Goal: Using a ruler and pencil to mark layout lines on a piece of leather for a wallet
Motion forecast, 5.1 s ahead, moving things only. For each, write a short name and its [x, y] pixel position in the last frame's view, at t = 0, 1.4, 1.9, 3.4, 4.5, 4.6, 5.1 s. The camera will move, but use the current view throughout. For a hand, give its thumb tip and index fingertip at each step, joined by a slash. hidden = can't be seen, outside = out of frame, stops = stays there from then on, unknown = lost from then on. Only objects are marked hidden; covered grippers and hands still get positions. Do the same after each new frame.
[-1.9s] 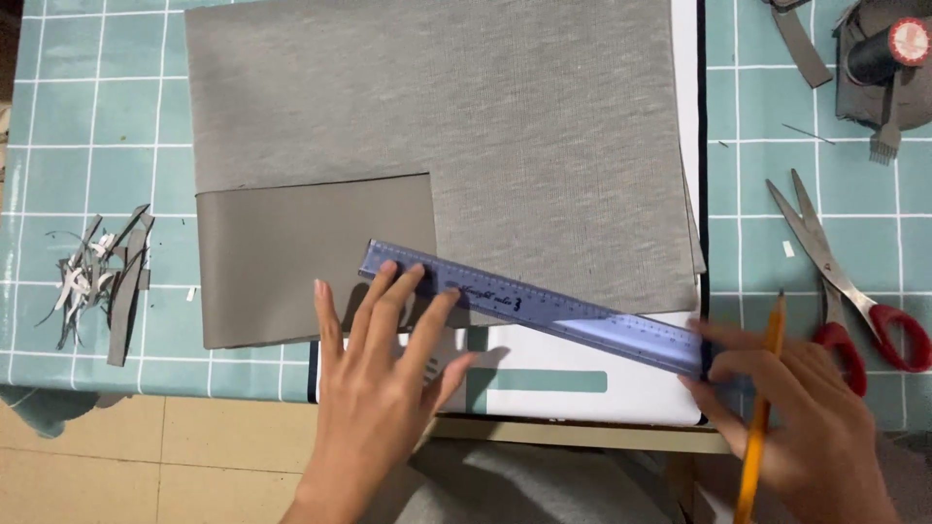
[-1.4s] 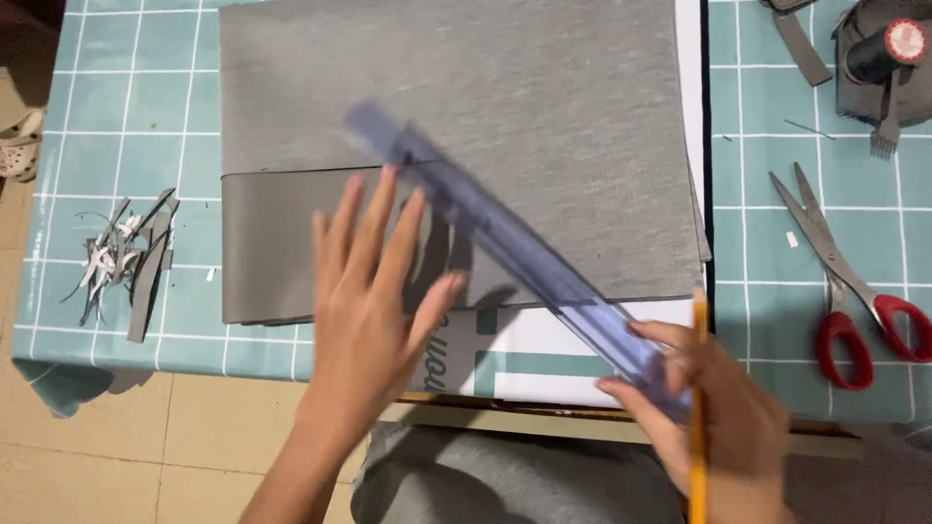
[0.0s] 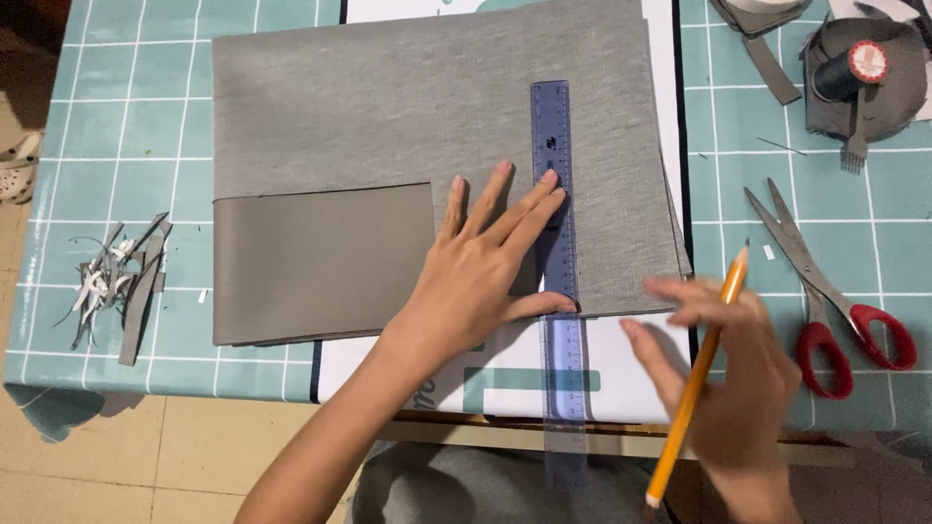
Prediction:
yellow pencil: [698, 378] [677, 344] [679, 344] [681, 343] [702, 355] stops
right hand: [630, 322]/[672, 317] [611, 305]/[654, 305] [612, 307]/[651, 305] [616, 305]/[651, 300] [646, 296]/[660, 272] stops

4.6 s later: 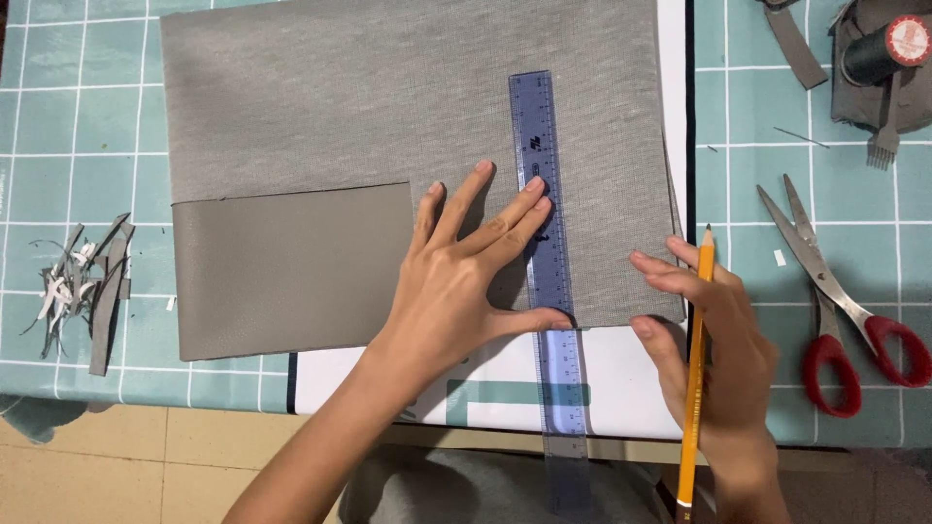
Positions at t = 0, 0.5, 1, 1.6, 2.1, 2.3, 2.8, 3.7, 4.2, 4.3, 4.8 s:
yellow pencil: [696, 378] [696, 375] [752, 386] [744, 265] [731, 214] [728, 217] [735, 284] [764, 368] [726, 224] stops
right hand: [638, 311]/[653, 286] [637, 312]/[651, 286] [743, 324]/[688, 281] [620, 190]/[648, 228] [607, 151]/[640, 198] [604, 152]/[639, 199] [601, 217]/[634, 267] [645, 323]/[667, 373] [608, 156]/[638, 199] [608, 157]/[636, 200] [608, 161]/[633, 207]

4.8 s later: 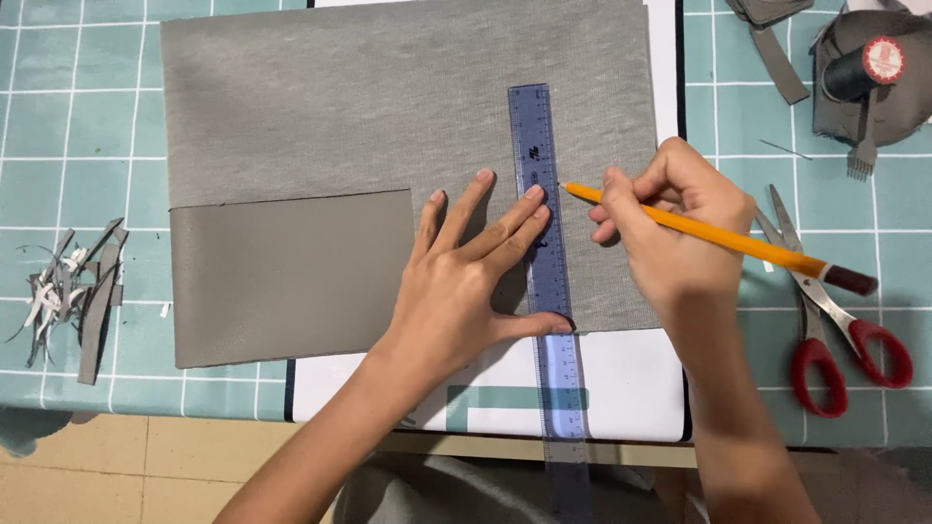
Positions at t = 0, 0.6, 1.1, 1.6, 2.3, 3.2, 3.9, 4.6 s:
blue transparent ruler: [550, 313] [553, 313] [514, 326] [572, 245] [565, 200] [560, 199] [561, 238] [569, 403]
yellow pencil: [717, 236] [768, 396] [647, 464] [772, 322] [710, 257] [702, 249] [714, 312] [696, 487]
left hand: [565, 325]/[545, 208] [565, 324]/[546, 209] [530, 341]/[441, 243] [539, 356]/[467, 258] [561, 341]/[477, 218] [563, 339]/[488, 212] [554, 340]/[486, 238] [594, 401]/[558, 327]
right hand: [607, 171]/[632, 215] [644, 340]/[676, 396] [565, 428]/[611, 414] [692, 281]/[717, 262] [661, 210]/[674, 207] [660, 205]/[668, 197] [665, 283]/[677, 243] [623, 489]/[660, 499]

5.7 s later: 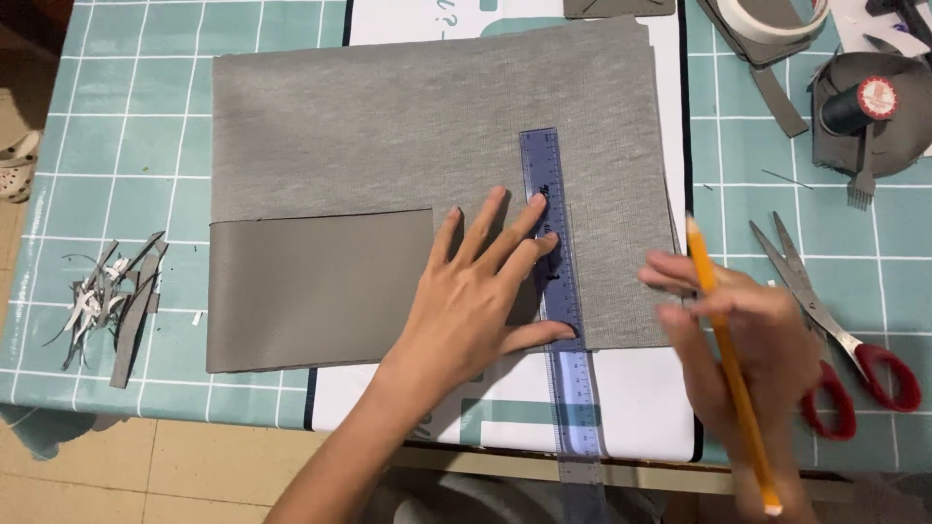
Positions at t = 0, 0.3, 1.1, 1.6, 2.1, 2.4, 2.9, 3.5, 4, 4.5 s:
yellow pencil: [731, 364] [763, 238] [774, 185] [778, 175] [744, 173] [742, 176] [742, 179] [737, 180] stops
left hand: [570, 331]/[549, 240] [575, 332]/[555, 216] stops
right hand: [666, 301]/[687, 304] [676, 167]/[631, 152] [623, 169]/[620, 167] [611, 185]/[627, 184] [599, 167]/[631, 199] [596, 167]/[623, 198] stops

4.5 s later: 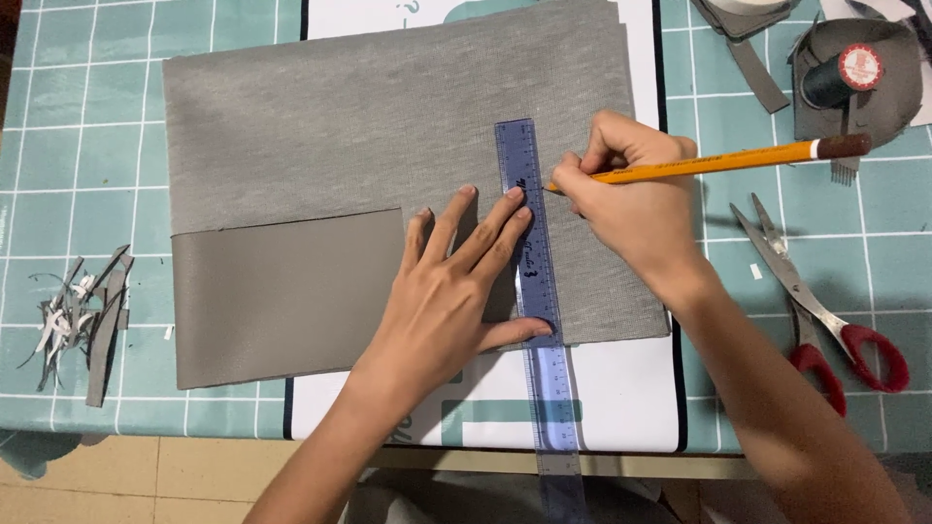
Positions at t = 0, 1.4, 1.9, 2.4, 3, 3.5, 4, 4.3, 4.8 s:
blue transparent ruler: [543, 336] [543, 337] [542, 338] [536, 334] [557, 212] [556, 207] [553, 200] stops
yellow pencil: [708, 166] [704, 169] [709, 164] [685, 455] [707, 279] [709, 277] [695, 263] stops
left hand: [549, 326]/[524, 206] [549, 326]/[524, 208] [549, 326]/[523, 208] [538, 338]/[447, 245] [531, 333]/[441, 233] [537, 349]/[459, 226] [545, 355]/[460, 221] [547, 358]/[461, 221] [552, 362]/[459, 219]
right hand: [566, 156]/[589, 189] [564, 156]/[590, 189] [568, 177]/[595, 201] [582, 341]/[618, 324] [672, 228]/[677, 228] [651, 223]/[684, 220] [651, 205]/[667, 210] stops

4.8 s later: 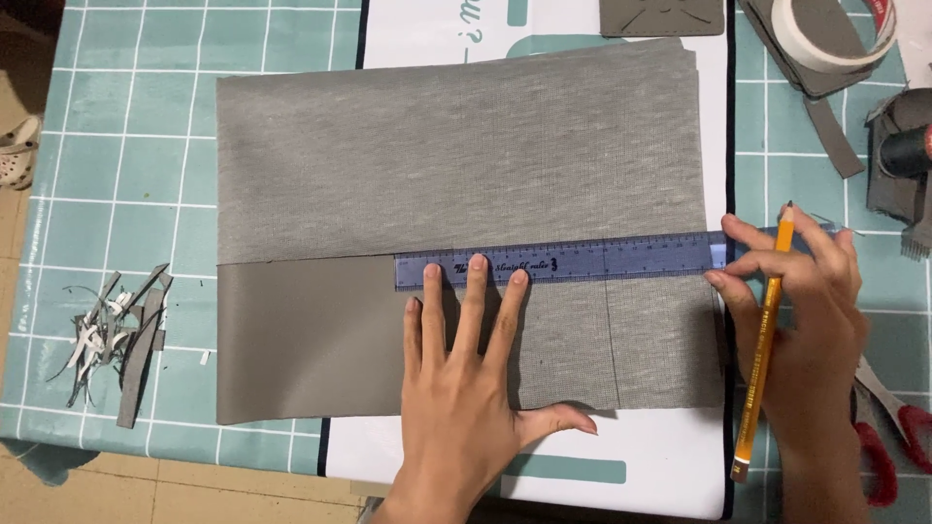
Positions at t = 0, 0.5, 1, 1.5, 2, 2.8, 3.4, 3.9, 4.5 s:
yellow pencil: [765, 341] [783, 343] [699, 228] [595, 232] [583, 205] [582, 199] [655, 197] [783, 204] [621, 199]
left hand: [602, 427]/[518, 275] [626, 419]/[553, 266] [621, 414]/[550, 272] [623, 413]/[542, 270] [623, 411]/[543, 268] [621, 407]/[547, 270] [619, 402]/[548, 269] stops
right hand: [717, 274]/[740, 279] [741, 276]/[759, 263] [552, 220]/[579, 231] [476, 231]/[518, 254] [469, 222]/[516, 243] [470, 220]/[514, 242] [541, 221]/[593, 241] [635, 215]/[675, 246] [567, 227]/[600, 252]

